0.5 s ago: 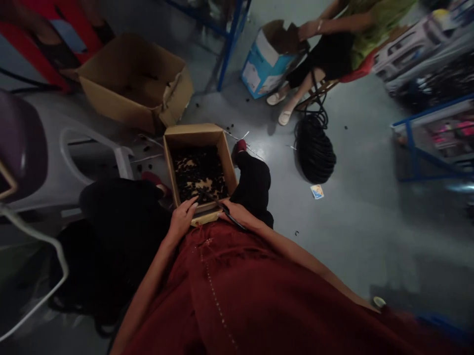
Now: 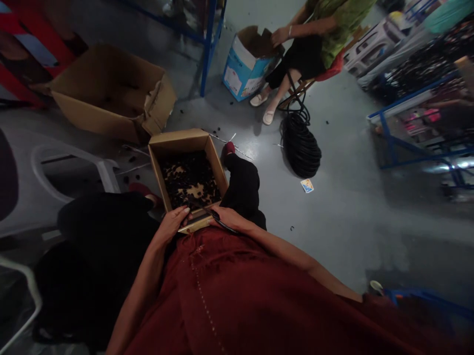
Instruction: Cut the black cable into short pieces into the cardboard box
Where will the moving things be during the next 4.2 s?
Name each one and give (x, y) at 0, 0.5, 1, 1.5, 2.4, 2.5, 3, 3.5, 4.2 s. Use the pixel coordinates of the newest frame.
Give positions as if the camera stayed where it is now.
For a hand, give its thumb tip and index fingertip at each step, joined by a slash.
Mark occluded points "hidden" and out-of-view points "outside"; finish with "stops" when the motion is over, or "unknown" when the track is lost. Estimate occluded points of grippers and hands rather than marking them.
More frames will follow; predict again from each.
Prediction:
long black cable: (190, 211) (189, 217) (187, 217) (189, 218) (189, 216) (191, 217) (188, 221) (191, 224) (192, 221)
left hand: (191, 209)/(191, 218) (187, 215)/(190, 218) (187, 215)/(189, 223) (188, 217)/(191, 221) (187, 215)/(190, 219) (188, 215)/(190, 219) (186, 215)/(188, 227) (191, 219)/(189, 231) (194, 216)/(192, 228)
right hand: (208, 223)/(208, 213) (205, 225)/(206, 217) (206, 225)/(207, 219) (210, 225)/(211, 222) (206, 225)/(208, 218) (208, 225)/(209, 219) (211, 225)/(212, 222) (210, 226)/(210, 224) (212, 223)/(214, 222)

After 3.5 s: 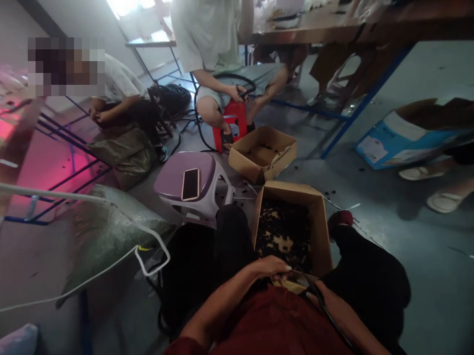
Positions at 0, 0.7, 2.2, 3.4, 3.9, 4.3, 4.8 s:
black-handled scissors: (313, 287) (312, 285) (318, 263) (315, 281) stops
long black cable: (291, 270) (292, 269) (293, 261) (287, 249) (291, 256) stops
left hand: (295, 266)/(285, 277) (297, 265)/(288, 276) (291, 271)/(294, 267) (287, 254)/(290, 251) (292, 259)/(295, 258) (294, 257)/(290, 266) (292, 259)/(292, 265)
right hand: (308, 291)/(306, 288) (310, 290)/(309, 290) (302, 254)/(308, 249) (309, 286)/(308, 275) stops

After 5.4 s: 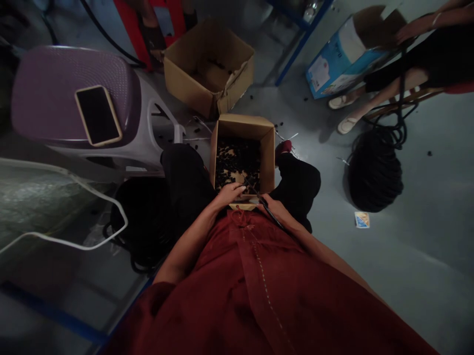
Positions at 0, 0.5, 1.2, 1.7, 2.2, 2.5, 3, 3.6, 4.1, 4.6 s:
black-handled scissors: (261, 201) (262, 202) (261, 191) (259, 182) (269, 179) (271, 178) (273, 183) (267, 192) (260, 191) (258, 190)
left hand: (245, 187)/(244, 194) (245, 185)/(246, 192) (247, 188)/(247, 192) (251, 204)/(253, 189) (235, 200)/(238, 196) (238, 195)/(244, 186) (248, 199)/(250, 198) (243, 193)/(245, 195) (244, 194)/(245, 189) (245, 199)/(246, 196)
right hand: (257, 206)/(258, 201) (259, 206)/(259, 200) (256, 196)/(257, 196) (250, 190)/(253, 183) (259, 181)/(262, 176) (261, 179)/(264, 174) (265, 182)/(265, 179) (259, 195)/(259, 192) (256, 192)/(254, 196) (254, 192)/(254, 195)

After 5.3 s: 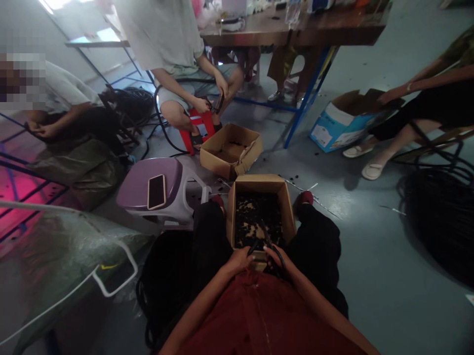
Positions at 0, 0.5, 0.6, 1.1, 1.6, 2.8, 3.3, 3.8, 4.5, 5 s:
black-handled scissors: (270, 246) (271, 245) (273, 245) (273, 247) (273, 245) (277, 244) (277, 251) stops
long black cable: (255, 248) (255, 247) (254, 239) (230, 205) (230, 206) (249, 227) (248, 228) (251, 233) (253, 235) (255, 235)
left hand: (252, 257)/(254, 253) (251, 256)/(256, 249) (250, 249)/(255, 242) (225, 213)/(228, 205) (224, 214)/(225, 204) (247, 231)/(251, 234) (248, 231)/(250, 228) (253, 235)/(254, 230) (255, 237)/(257, 232) (256, 235)/(260, 239)
right hand: (264, 247)/(265, 250) (265, 247)/(266, 250) (266, 247)/(267, 249) (269, 251)/(267, 249) (269, 250)/(267, 247) (273, 251)/(274, 242) (270, 256)/(273, 247) (269, 255)/(272, 251) (273, 257)/(275, 255) (268, 255)/(271, 254)

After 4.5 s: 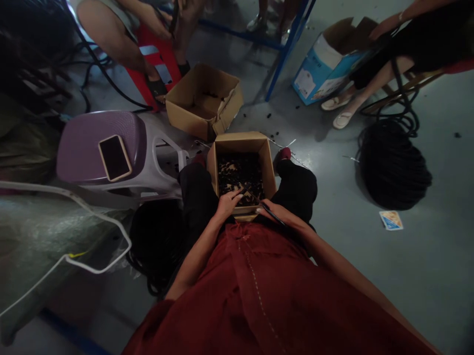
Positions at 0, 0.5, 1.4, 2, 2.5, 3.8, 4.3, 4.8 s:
black-handled scissors: (264, 207) (261, 207) (258, 212) (257, 210) (257, 210) (262, 209) (262, 210) (256, 197)
left hand: (241, 196)/(243, 191) (242, 193)/(245, 197) (239, 198)/(238, 207) (240, 199)/(239, 208) (239, 199)/(239, 207) (241, 199)/(241, 208) (240, 198)/(241, 206) (243, 206)/(244, 205)
right hand: (259, 211)/(260, 208) (255, 209)/(257, 208) (254, 215)/(255, 211) (251, 212)/(252, 207) (253, 213)/(253, 209) (257, 213)/(260, 211) (257, 214)/(259, 213) (249, 201)/(250, 198)

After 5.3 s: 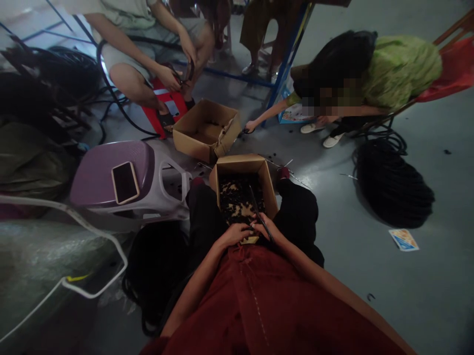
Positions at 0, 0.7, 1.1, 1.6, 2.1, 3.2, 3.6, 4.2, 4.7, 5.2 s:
black-handled scissors: (259, 217) (259, 218) (269, 211) (272, 205) (280, 195) (265, 227) stops
long black cable: (249, 227) (249, 228) (246, 227) (231, 206) (254, 212) (238, 210) (240, 212) (243, 216) stops
left hand: (252, 233)/(253, 235) (252, 232)/(253, 233) (237, 238)/(239, 230) (214, 212)/(212, 203) (252, 223)/(250, 211) (236, 213)/(237, 206) (239, 216)/(240, 209) (242, 220)/(244, 214) (243, 222)/(242, 216) (242, 222)/(241, 217)
right hand: (253, 226)/(254, 218) (253, 228)/(254, 220) (260, 215)/(263, 209) (260, 207)/(263, 202) (270, 199)/(272, 195) (260, 233)/(260, 226) stops

